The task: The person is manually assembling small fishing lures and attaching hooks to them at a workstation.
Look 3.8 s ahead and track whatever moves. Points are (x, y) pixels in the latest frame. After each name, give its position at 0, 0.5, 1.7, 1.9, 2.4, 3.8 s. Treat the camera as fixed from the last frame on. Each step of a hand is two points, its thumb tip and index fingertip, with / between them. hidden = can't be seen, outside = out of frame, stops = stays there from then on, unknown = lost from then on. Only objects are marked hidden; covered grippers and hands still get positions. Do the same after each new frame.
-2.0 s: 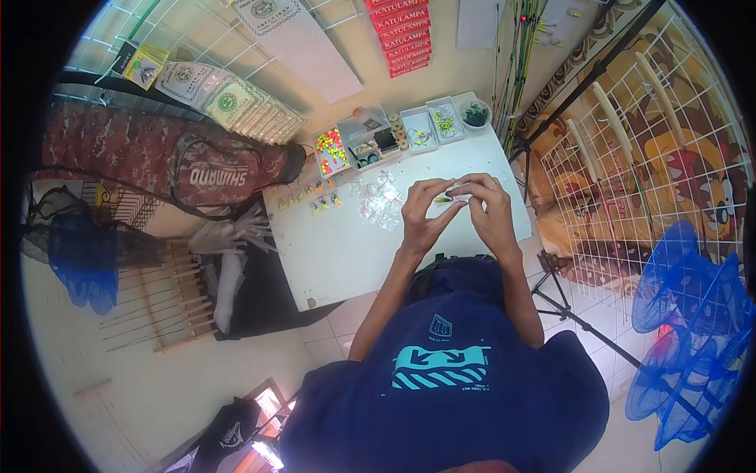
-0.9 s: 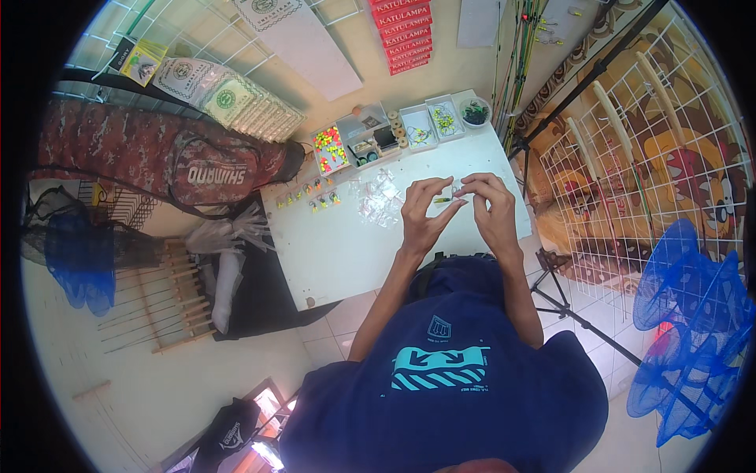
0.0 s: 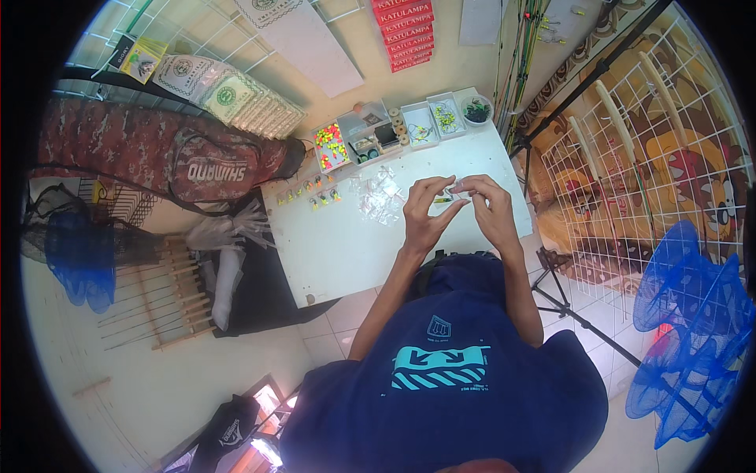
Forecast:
small clear plastic bag with lures: (450, 196) (450, 198) (458, 210) (458, 211) (461, 209) (453, 205)
left hand: (462, 203)/(452, 179) (461, 204)/(451, 180) (454, 198)/(453, 196) (455, 197)/(454, 196) (456, 195)/(455, 193) (465, 210)/(464, 189)

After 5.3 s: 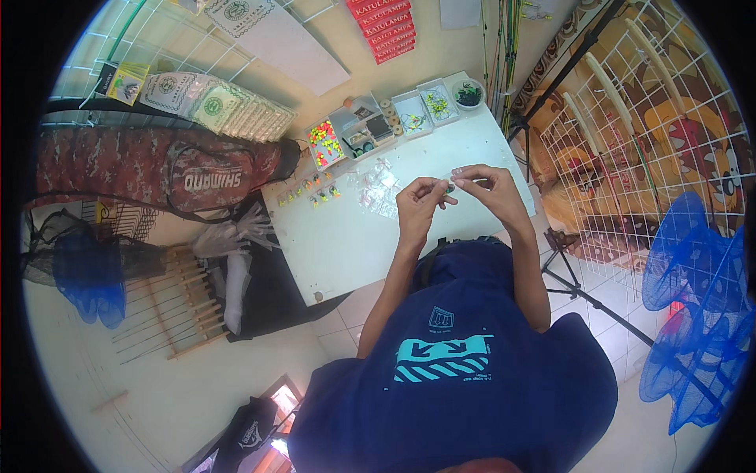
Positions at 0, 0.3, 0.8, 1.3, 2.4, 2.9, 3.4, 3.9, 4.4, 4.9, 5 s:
small clear plastic bag with lures: (450, 186) (449, 180) (445, 193) (439, 207) (318, 240) (309, 214) (313, 205) stops
left hand: (444, 184)/(445, 185) (441, 181)/(442, 181) (445, 183)/(444, 182) (440, 196)/(440, 193) (327, 227)/(330, 227) (322, 214)/(322, 213) (327, 208)/(324, 204) (332, 208)/(329, 201) (333, 210)/(327, 203) (358, 236)/(350, 222) (360, 238)/(353, 223)
right hand: (459, 183)/(456, 179) (459, 179)/(466, 171) (455, 186)/(464, 173) (447, 197)/(455, 185) (344, 241)/(346, 236) (334, 213)/(335, 211) (335, 204)/(339, 203) (339, 201)/(343, 199) (349, 216)/(354, 214) (398, 222)/(403, 217) (402, 219)/(409, 207)

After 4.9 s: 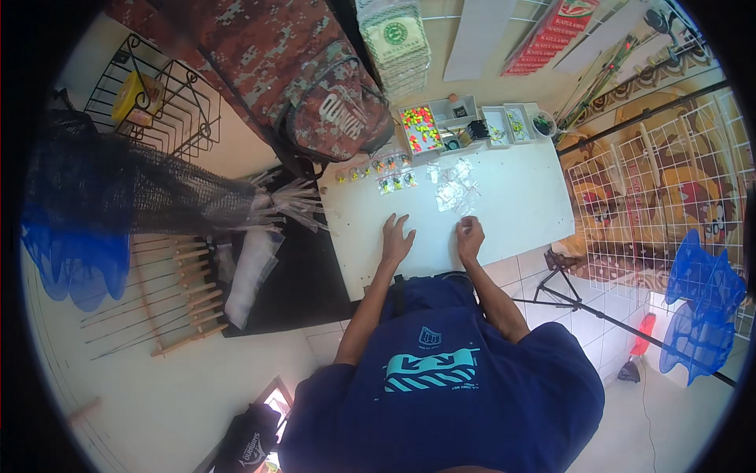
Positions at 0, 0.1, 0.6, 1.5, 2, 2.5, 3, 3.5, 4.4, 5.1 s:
small empty clear plastic bag: (465, 210) (465, 213) (458, 227) (497, 208) (495, 215) (495, 218) (495, 209) (500, 206) (504, 202) (478, 204)
left hand: (410, 232)/(403, 216) (414, 235)/(407, 219) (448, 229)/(442, 222) (493, 213)/(490, 213) (492, 214)/(489, 215) (496, 217)/(489, 219) (497, 217)/(489, 217) (502, 214)/(501, 198) (501, 204)/(495, 199) (481, 209)/(473, 195)
right hand: (454, 224)/(459, 219) (460, 221)/(468, 211) (470, 222)/(471, 219) (505, 204)/(503, 199) (496, 219)/(498, 210) (501, 219)/(496, 215) (494, 210)/(493, 207) (500, 208)/(498, 208) (514, 199)/(507, 193) (516, 145)/(512, 141)

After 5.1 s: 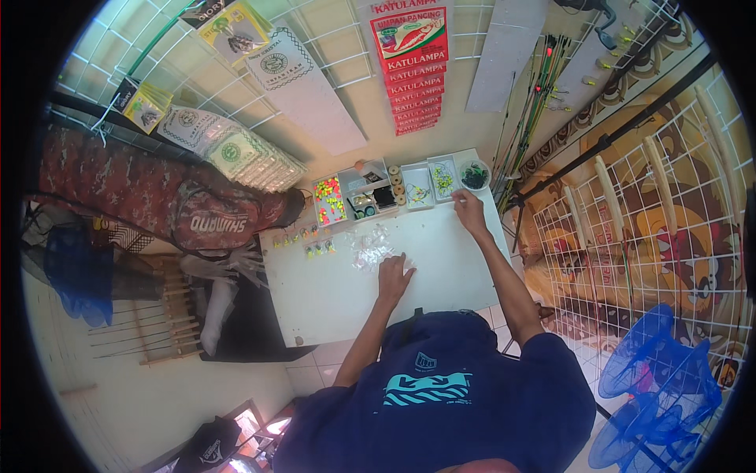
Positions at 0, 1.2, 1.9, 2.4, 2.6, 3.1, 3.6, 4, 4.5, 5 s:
small yellow lure with line: hidden (454, 165) (445, 176) (420, 244) (423, 249) (418, 245) (399, 240) (377, 241) (373, 245) (380, 241)
left hand: (413, 270)/(404, 255) (407, 270)/(401, 259) (405, 260)/(397, 248) (424, 255)/(419, 244) (424, 257)/(420, 246) (418, 248)/(415, 241) (400, 245)/(397, 238) (379, 248)/(374, 241) stops
right hand: (456, 199)/(452, 195) (450, 166)/(450, 163) (448, 177)/(446, 171) (421, 251)/(426, 242) (422, 251)/(428, 243) (418, 256)/(421, 241) (433, 255)/(434, 252) (459, 198)/(455, 199) (450, 186)/(449, 187) (452, 185)/(453, 181)

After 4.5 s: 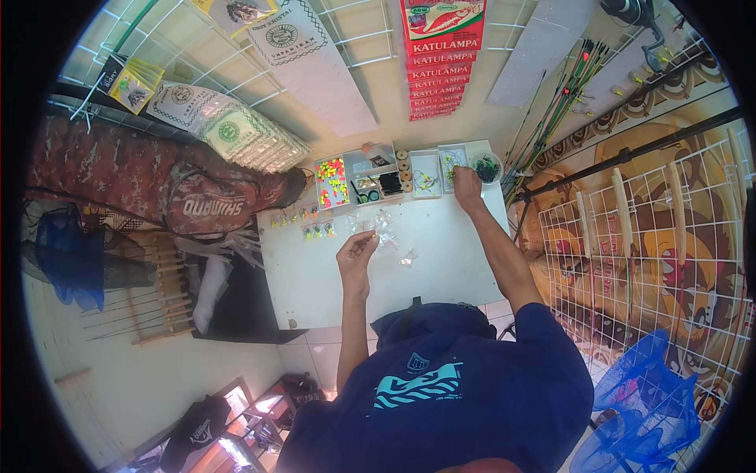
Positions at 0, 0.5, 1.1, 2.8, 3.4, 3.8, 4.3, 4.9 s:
small yellow lure with line: (376, 234) (383, 231) (402, 217) (402, 220) (426, 235) stops
small yellow lure with line: (452, 174) (462, 171) (437, 201) (419, 227) (428, 230) stops
left hand: (377, 241)/(374, 233) (382, 239)/(379, 231) (402, 225)/(400, 217) (402, 228)/(397, 217) (426, 238)/(422, 219) (429, 238)/(425, 221) (430, 236)/(425, 217) (431, 236)/(426, 215)
right hand: (457, 175)/(456, 176) (460, 175)/(462, 171) (443, 202)/(445, 197) (423, 233)/(425, 227) (437, 232)/(438, 224) (438, 228)/(440, 222) (436, 231)/(439, 226) (433, 225)/(436, 222)

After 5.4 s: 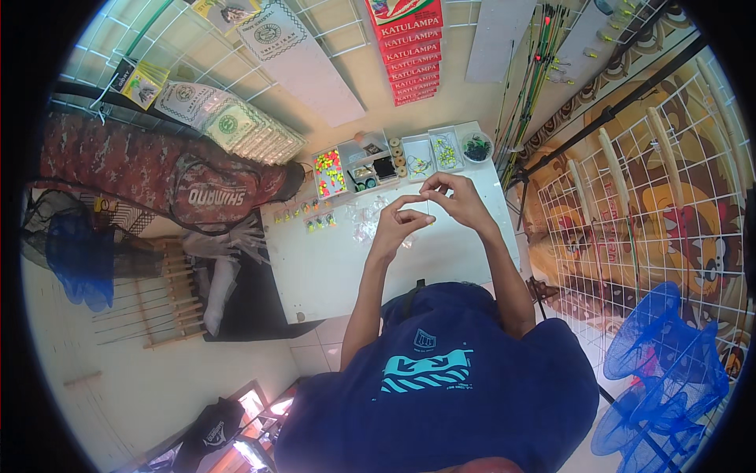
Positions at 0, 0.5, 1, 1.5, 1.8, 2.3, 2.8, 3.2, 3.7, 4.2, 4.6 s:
small yellow lure with line: (432, 219) (394, 229) (385, 231) (389, 224) (403, 205) (402, 212) (417, 227) (412, 242) (405, 242) (399, 240) (397, 233)
small yellow lure with line: (432, 219) (394, 229) (385, 231) (389, 224) (403, 205) (402, 212) (417, 227) (412, 242) (405, 242) (399, 240) (397, 233)
small yellow lure with line: hidden hidden (436, 149) (441, 154) (414, 185) (405, 209) (417, 225) (413, 238) (406, 237) (400, 236) (396, 228)
left hand: (430, 221)/(425, 200) (395, 232)/(381, 216) (385, 233)/(370, 217) (387, 224)/(372, 211) (401, 208)/(387, 197) (402, 212)/(392, 200) (413, 222)/(387, 195) (413, 239)/(396, 196) (405, 241)/(401, 211) (398, 241)/(399, 233) (397, 235)/(390, 216)
right hand: (426, 195)/(426, 193) (445, 170)/(444, 168) (438, 153)/(435, 152) (437, 155)/(438, 150) (418, 189)/(419, 183) (409, 214)/(411, 208) (422, 215)/(417, 204) (420, 235)/(414, 230) (416, 229)/(413, 224) (413, 227)/(412, 222) (403, 221)/(404, 216)

